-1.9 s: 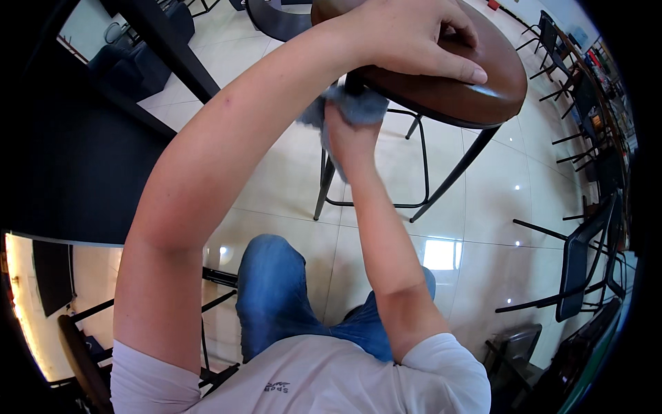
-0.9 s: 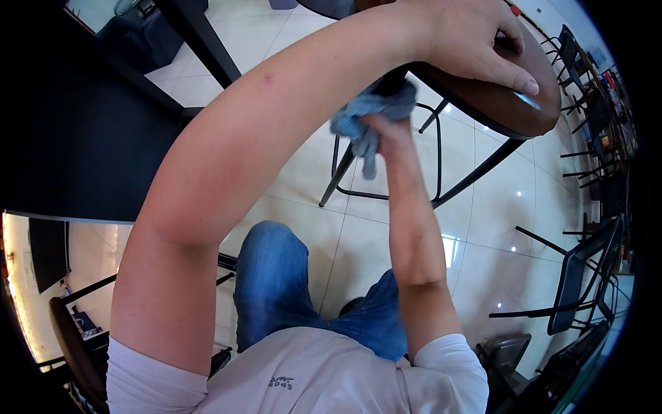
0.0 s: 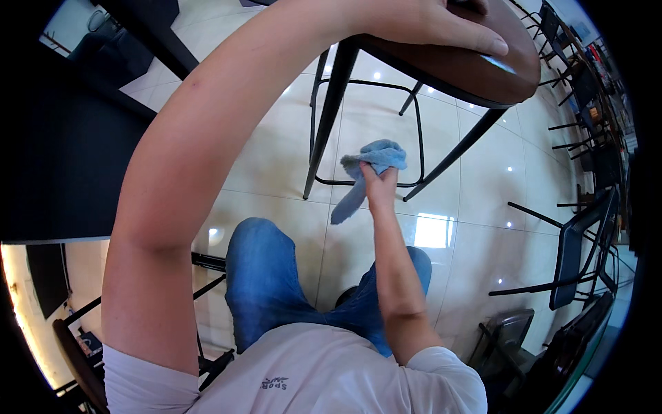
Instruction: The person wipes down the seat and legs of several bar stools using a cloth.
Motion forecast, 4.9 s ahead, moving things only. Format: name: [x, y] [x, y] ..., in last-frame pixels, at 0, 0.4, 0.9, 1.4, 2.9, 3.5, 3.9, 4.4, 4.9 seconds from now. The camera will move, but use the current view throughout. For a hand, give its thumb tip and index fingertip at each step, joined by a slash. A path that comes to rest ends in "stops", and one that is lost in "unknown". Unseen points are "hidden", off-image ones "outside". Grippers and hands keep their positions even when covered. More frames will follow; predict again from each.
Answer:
blue cloth: [374, 160] [423, 195] [425, 189] [331, 176] hidden [311, 180] [365, 158] [422, 136] [425, 172]
left hand: [499, 49]/[481, 10] [502, 45]/[479, 11] [523, 82]/[497, 36] [517, 66]/[491, 31] unknown
right hand: [363, 163]/[368, 154] [440, 202]/[432, 174] [427, 189]/[432, 179] [329, 192]/[334, 179] [302, 74]/[307, 67] [315, 170]/[309, 166] [394, 81]/[398, 71] [411, 150]/[416, 142] [402, 179]/[405, 176]

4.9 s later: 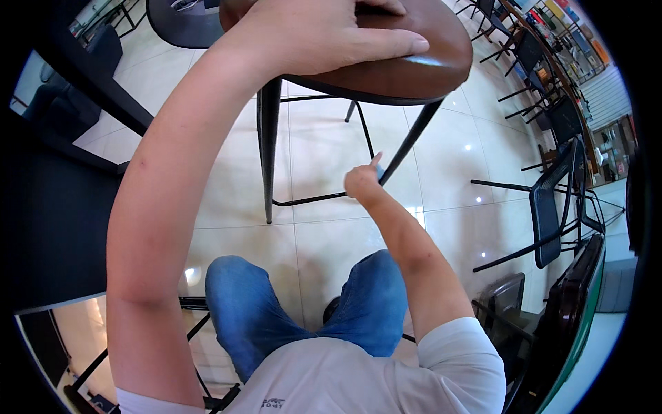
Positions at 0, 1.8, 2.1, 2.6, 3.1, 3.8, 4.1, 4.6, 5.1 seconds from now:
blue cloth: [379, 173] [360, 199] [377, 193] [334, 191] [226, 179] [269, 196] [273, 209] [276, 205] [267, 176]
bar stool with brown seat: [362, 75] hidden [387, 87] [392, 58] [392, 58] [308, 58] [318, 61] [317, 50] [339, 30]
right hand: [357, 185]/[360, 181] [362, 194]/[366, 188] [381, 186]/[379, 177] [347, 187]/[348, 168] [278, 165]/[285, 152] [267, 114]/[271, 130] [272, 112]/[276, 129] [267, 122]/[270, 131] [264, 123]/[270, 133]

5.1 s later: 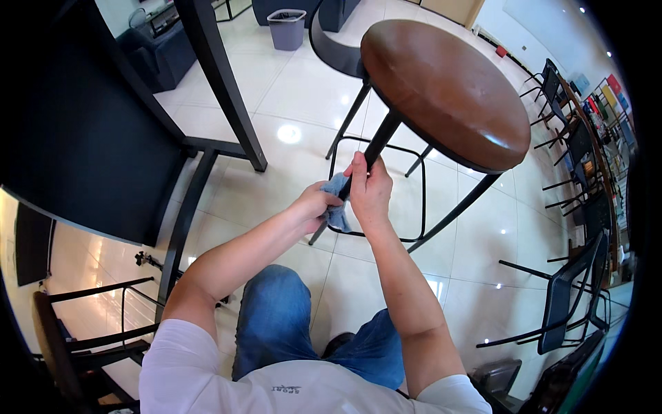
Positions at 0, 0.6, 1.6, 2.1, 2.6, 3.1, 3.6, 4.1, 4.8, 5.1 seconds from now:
blue cloth: [335, 199] [327, 91] outside outside [539, 73] [554, 2] outside outside [605, 129] [590, 123]
bar stool with brown seat: [440, 98] [448, 94] [454, 83] [452, 78] [452, 78] [452, 78] [439, 82] [456, 82] [375, 44] [328, 87]
left hand: [340, 200]/[344, 190] [324, 74]/[324, 67] outside outside [559, 56]/outside unknown
right hand: [358, 152]/[356, 162] [369, 186]/[376, 173] [473, 146]/[493, 123] [478, 146]/[476, 141] [564, 80]/[516, 107] [556, 38]/outside outside outside [573, 63]/[574, 72] [551, 50]/[557, 67]

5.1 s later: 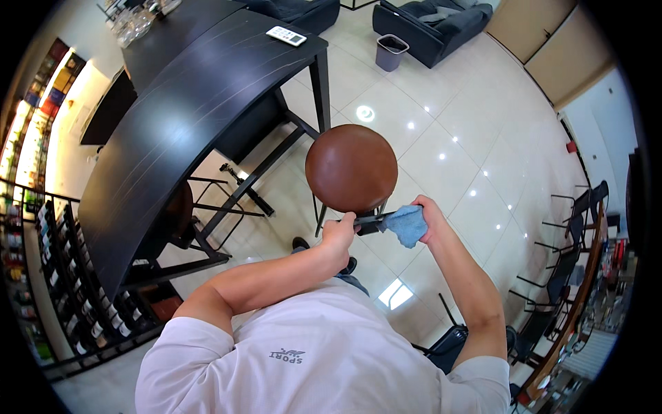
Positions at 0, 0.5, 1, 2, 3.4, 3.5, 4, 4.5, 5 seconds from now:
blue cloth: [405, 225] [413, 222] [414, 221] [401, 219] [405, 208] [416, 205] [448, 175] [446, 162] [414, 208]
bar stool with brown seat: [351, 170] [343, 178] [347, 175] [334, 181] [331, 170] [339, 169] [378, 145] [383, 134] [383, 132]
left hand: [354, 211]/[351, 220] [360, 226]/[360, 235] [379, 221]/[378, 236] [362, 225]/[364, 237] [368, 213]/[365, 222] [384, 210]/[380, 219] [418, 176]/[415, 185] [421, 159]/[421, 172] [394, 188]/[392, 203]
right hand: [412, 198]/[405, 204] [413, 194]/[411, 200] [413, 195]/[412, 197] [393, 190]/[399, 198] [400, 180]/[401, 183] [413, 177]/[412, 179] [443, 149]/[441, 151] [444, 135]/[442, 139] [420, 186]/[408, 187]

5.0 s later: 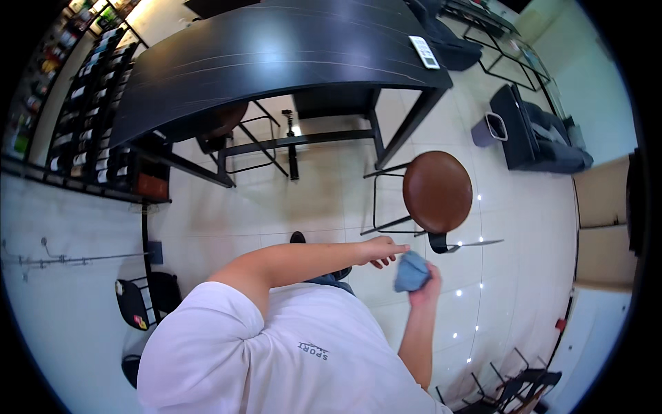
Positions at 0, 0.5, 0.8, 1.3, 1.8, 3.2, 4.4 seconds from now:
blue cloth: [411, 272] [299, 204] [268, 163] [226, 137] [216, 141] [208, 219] [269, 331]
bar stool with brown seat: [223, 120] [223, 120] [223, 120] [219, 140] [214, 152] [227, 162] [272, 214]
left hand: [410, 243]/[397, 253] [279, 181]/[286, 187] [180, 148]/[198, 154] [170, 130]/[191, 135] [177, 131]/[189, 133] [191, 121]/[204, 127] [233, 177]/[246, 200]
right hand: [430, 259]/[419, 252] [305, 183]/[301, 174] [269, 138]/[258, 144] [232, 105]/[219, 117] [222, 104]/[214, 112] [219, 199]/[224, 198] [290, 313]/[293, 310]

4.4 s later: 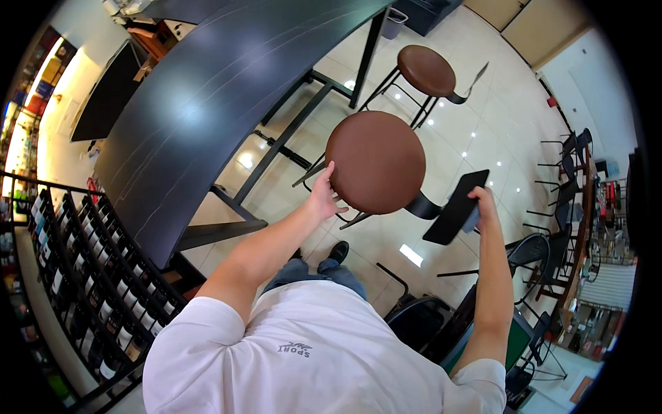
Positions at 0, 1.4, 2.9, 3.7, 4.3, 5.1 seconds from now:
blue cloth: [471, 219] [470, 193] [432, 198] [442, 182] [457, 168] [427, 192]
left hand: [330, 158]/[342, 177] [381, 167]/[377, 166] [434, 189]/[434, 196] [444, 180]/[444, 182] [461, 156]/[460, 161] [435, 180]/[437, 192]
right hand: [470, 190]/[466, 189] [476, 177]/[486, 175] [448, 199]/[440, 192] [446, 200]/[436, 195] [452, 191]/[442, 182] [452, 194]/[440, 185]

